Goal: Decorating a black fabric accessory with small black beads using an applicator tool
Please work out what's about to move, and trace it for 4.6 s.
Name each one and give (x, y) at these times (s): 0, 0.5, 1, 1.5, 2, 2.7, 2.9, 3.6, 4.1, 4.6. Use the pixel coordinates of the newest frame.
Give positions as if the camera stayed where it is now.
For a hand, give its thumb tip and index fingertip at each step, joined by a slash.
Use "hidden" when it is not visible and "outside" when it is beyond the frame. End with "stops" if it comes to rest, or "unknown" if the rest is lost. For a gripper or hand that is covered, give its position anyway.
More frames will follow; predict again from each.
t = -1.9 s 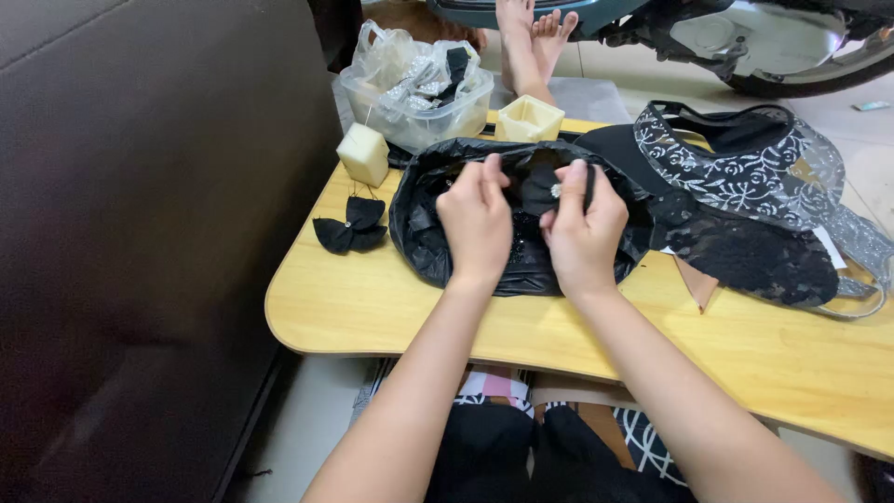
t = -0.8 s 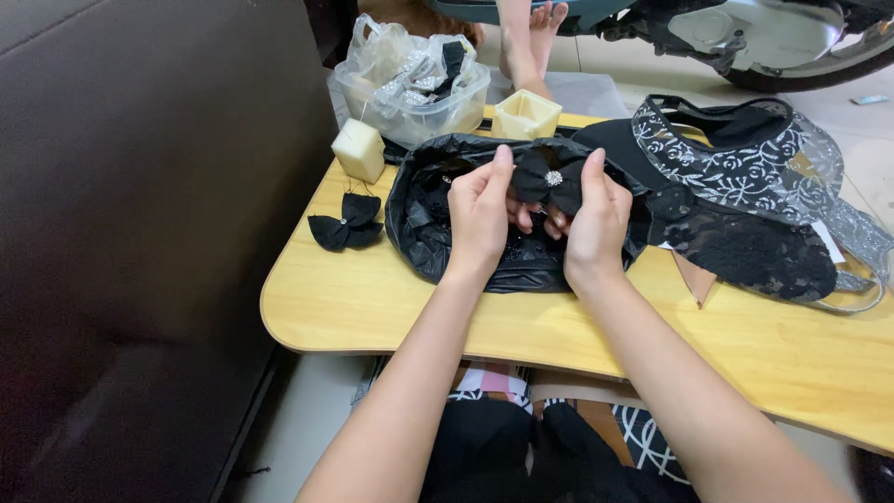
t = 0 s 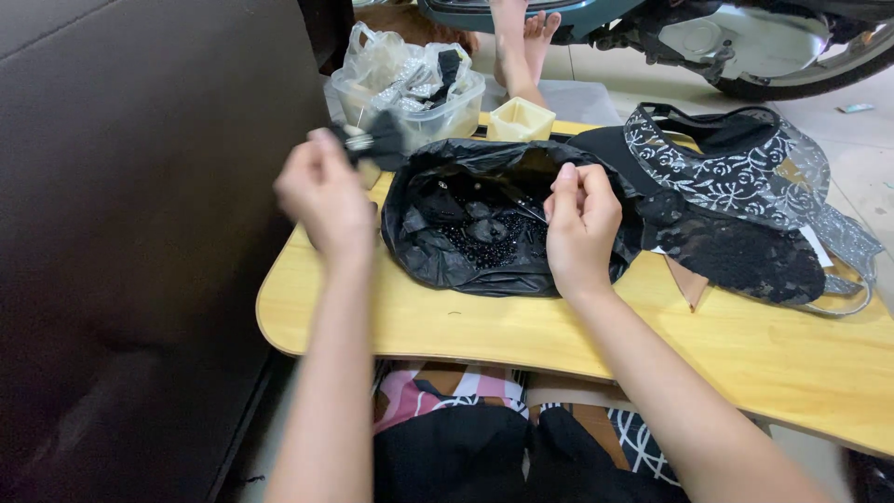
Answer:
black bow with rhinestone cluster: (359, 142) (351, 177) (342, 214) stops
black bow with small stud: hidden hidden hidden (502, 229) (517, 201) (509, 191) (512, 191) (532, 189) stops
left hand: (327, 139)/(353, 157) (341, 185)/(334, 173) (461, 194)/(469, 188) (470, 214)/(496, 217) (512, 188)/(515, 182) (498, 171)/(504, 176) (492, 168)/(498, 172) (500, 170)/(501, 173) (519, 185)/(524, 192) (508, 187)/(515, 199)
right hand: (571, 165)/(554, 190) (493, 221)/(501, 214) (501, 222)/(505, 222) (491, 240)/(493, 220) (532, 186)/(527, 179) (535, 183)/(530, 201) (543, 183)/(537, 202) (561, 172)/(549, 185) stops

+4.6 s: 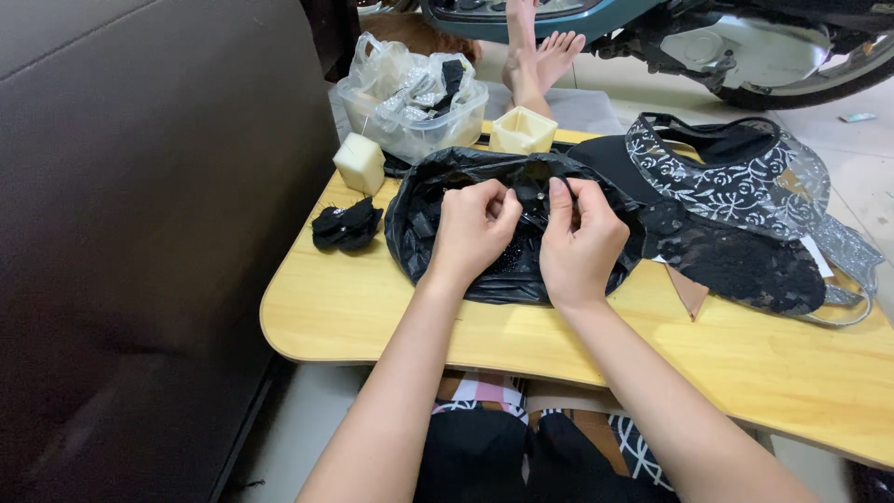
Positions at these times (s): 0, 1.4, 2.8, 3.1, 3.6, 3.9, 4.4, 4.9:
black bow with small stud: (536, 196) (528, 206) (517, 191) (535, 185) (517, 188) (516, 182) (329, 201) (329, 205)
left hand: (508, 195)/(516, 206) (512, 185)/(521, 190) (483, 165)/(497, 188) (467, 156)/(486, 183) (492, 166)/(507, 182) (495, 160)/(508, 180) (317, 198)/(309, 210) (398, 188)/(401, 183)
right hand: (563, 179)/(554, 189) (522, 210)/(522, 214) (546, 182)/(532, 203) (564, 177)/(546, 193) (581, 168)/(546, 188) (547, 176)/(535, 213) (530, 196)/(520, 211) (508, 213)/(499, 208)

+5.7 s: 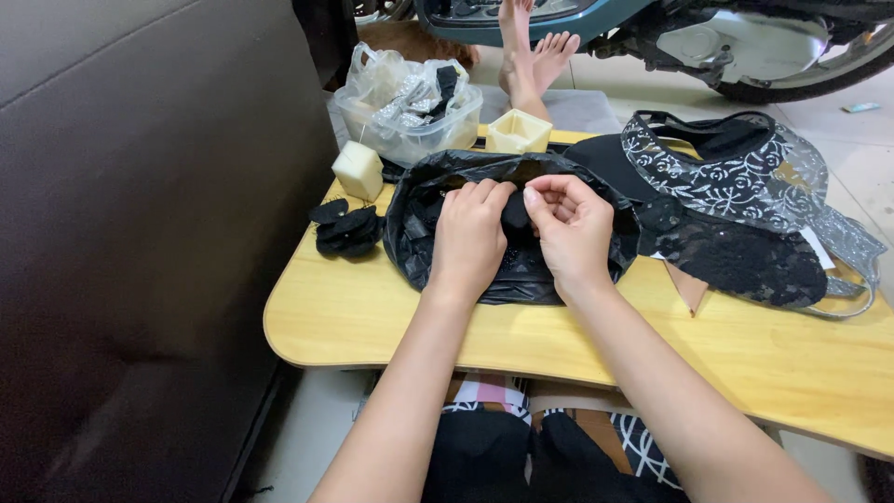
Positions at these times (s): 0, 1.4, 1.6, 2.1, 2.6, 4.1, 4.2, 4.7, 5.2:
left hand: (489, 207)/(514, 188) (509, 205)/(512, 215) (513, 206)/(505, 228) (515, 210)/(507, 229) (501, 187)/(507, 194) (506, 189)/(499, 194) (497, 185)/(495, 189) (479, 177)/(485, 178) (467, 181)/(473, 182)
right hand: (527, 193)/(530, 183) (517, 192)/(512, 192) (528, 189)/(520, 195) (525, 187)/(513, 209) (563, 176)/(546, 199) (570, 178)/(554, 203) (569, 182)/(552, 208) (531, 184)/(515, 183) (516, 199)/(514, 204)

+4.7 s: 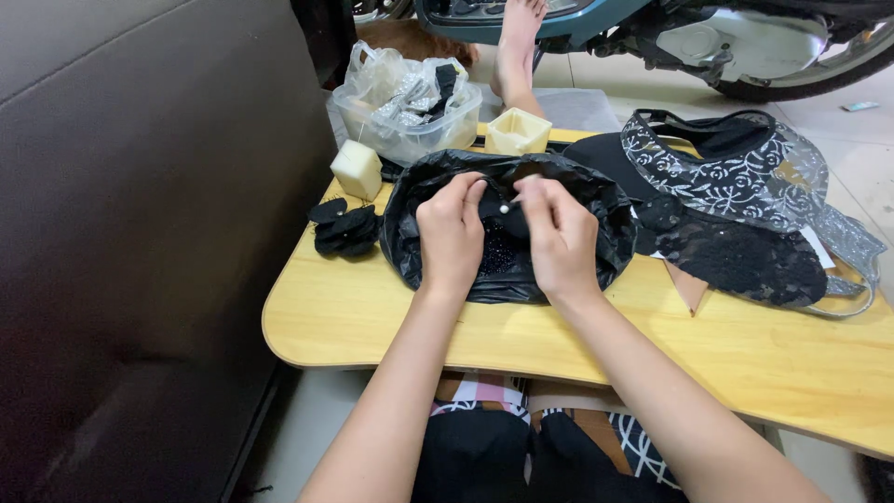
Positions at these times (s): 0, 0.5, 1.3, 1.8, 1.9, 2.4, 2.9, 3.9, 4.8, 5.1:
black bow with pearl: (503, 210) (498, 211) (517, 212) (521, 233) (515, 228) (518, 230) (517, 229) (510, 212) (522, 206) (508, 191)
left hand: (478, 176)/(485, 177) (466, 180)/(472, 181) (502, 196)/(514, 202) (507, 201)/(512, 216) (499, 196)/(504, 208) (498, 198)/(505, 211) (501, 196)/(508, 207) (504, 200)/(499, 216) (505, 206)/(500, 216) (492, 195)/(499, 204)
right hand: (531, 183)/(514, 182) (515, 198)/(513, 204) (502, 193)/(512, 189) (550, 179)/(545, 199) (529, 183)/(523, 199) (553, 187)/(546, 199) (535, 187)/(525, 207) (527, 194)/(528, 211) (543, 191)/(541, 209) (513, 187)/(518, 192)

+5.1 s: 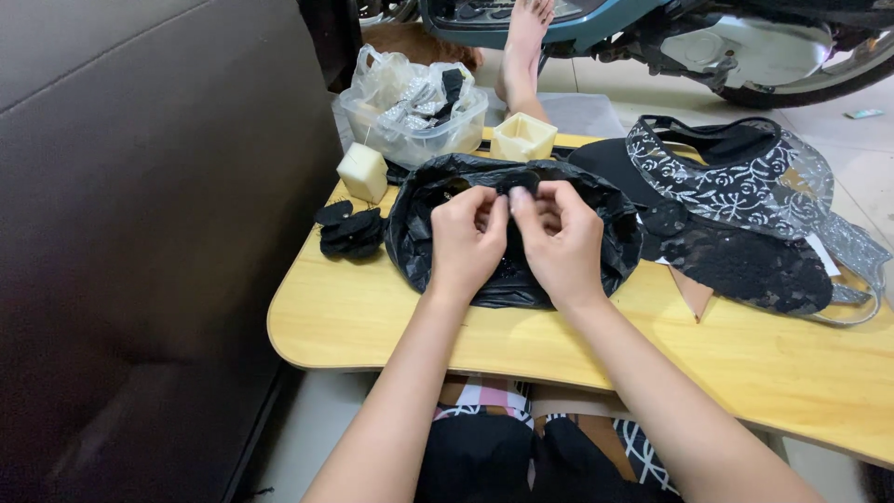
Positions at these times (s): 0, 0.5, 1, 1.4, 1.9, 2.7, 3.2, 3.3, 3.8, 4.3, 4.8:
black bow with pearl: (514, 196) (534, 205) (542, 205) (530, 207) (526, 201) (509, 220) (499, 208) (498, 209) (492, 214) (488, 212) (493, 218)
small metal thread snips: hidden hidden hidden hidden hidden (548, 210) (544, 191) (549, 186) (546, 205) (525, 209) (520, 208)
left hand: (499, 199)/(505, 209) (514, 210)/(514, 215) (479, 190)/(486, 196) (510, 193)/(511, 198) (512, 195)/(516, 193) (508, 196)/(501, 188) (492, 187)/(497, 184) (490, 190)/(495, 187) (497, 204)/(500, 195) (493, 214)/(495, 195) (505, 216)/(501, 205)
right hand: (519, 191)/(524, 196) (532, 208)/(537, 223) (543, 206)/(544, 219) (534, 207)/(528, 224) (527, 200)/(522, 189) (551, 213)/(557, 211) (563, 177)/(544, 208) (547, 181)/(541, 205) (526, 193)/(537, 207) (518, 217)/(538, 216) (514, 216)/(536, 217)

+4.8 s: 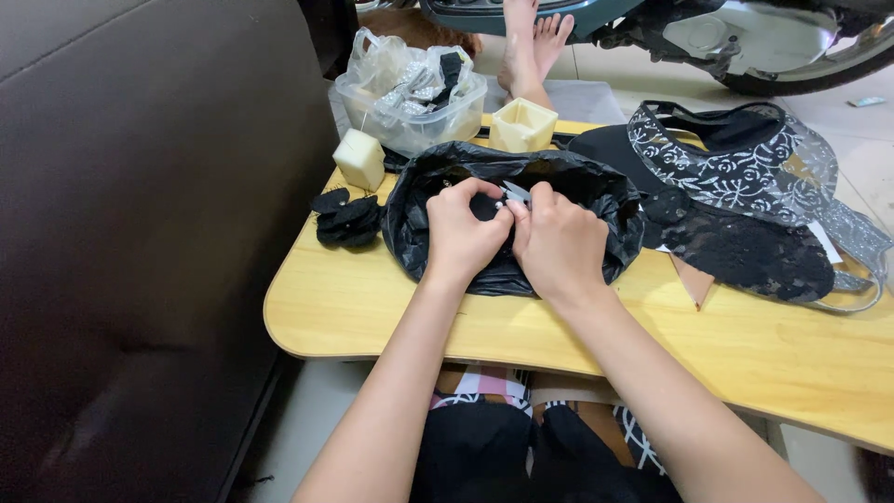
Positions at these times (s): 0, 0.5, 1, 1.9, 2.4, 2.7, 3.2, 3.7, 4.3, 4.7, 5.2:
black bow with pearl: (492, 205) (492, 210) (477, 199) (485, 196) (496, 197) (510, 203) (501, 212) (517, 199) (512, 201) stops
left hand: (504, 204)/(501, 192) (509, 210)/(504, 205) (479, 198)/(475, 191) (498, 194)/(489, 182) (482, 187)/(488, 184) (490, 185)/(500, 187) (498, 184)/(498, 181) (519, 187)/(516, 189) (505, 184)/(505, 195) (501, 181)/(505, 191) (511, 194)/(509, 198)
right hand: (513, 203)/(536, 204) (510, 213)/(531, 215) (524, 204)/(547, 214) (515, 193)/(533, 208) (517, 206)/(527, 197) (524, 195)/(529, 210) (512, 207)/(519, 214) (526, 199)/(522, 219) (521, 201)/(524, 208) (519, 200)/(518, 213) (533, 195)/(525, 199)

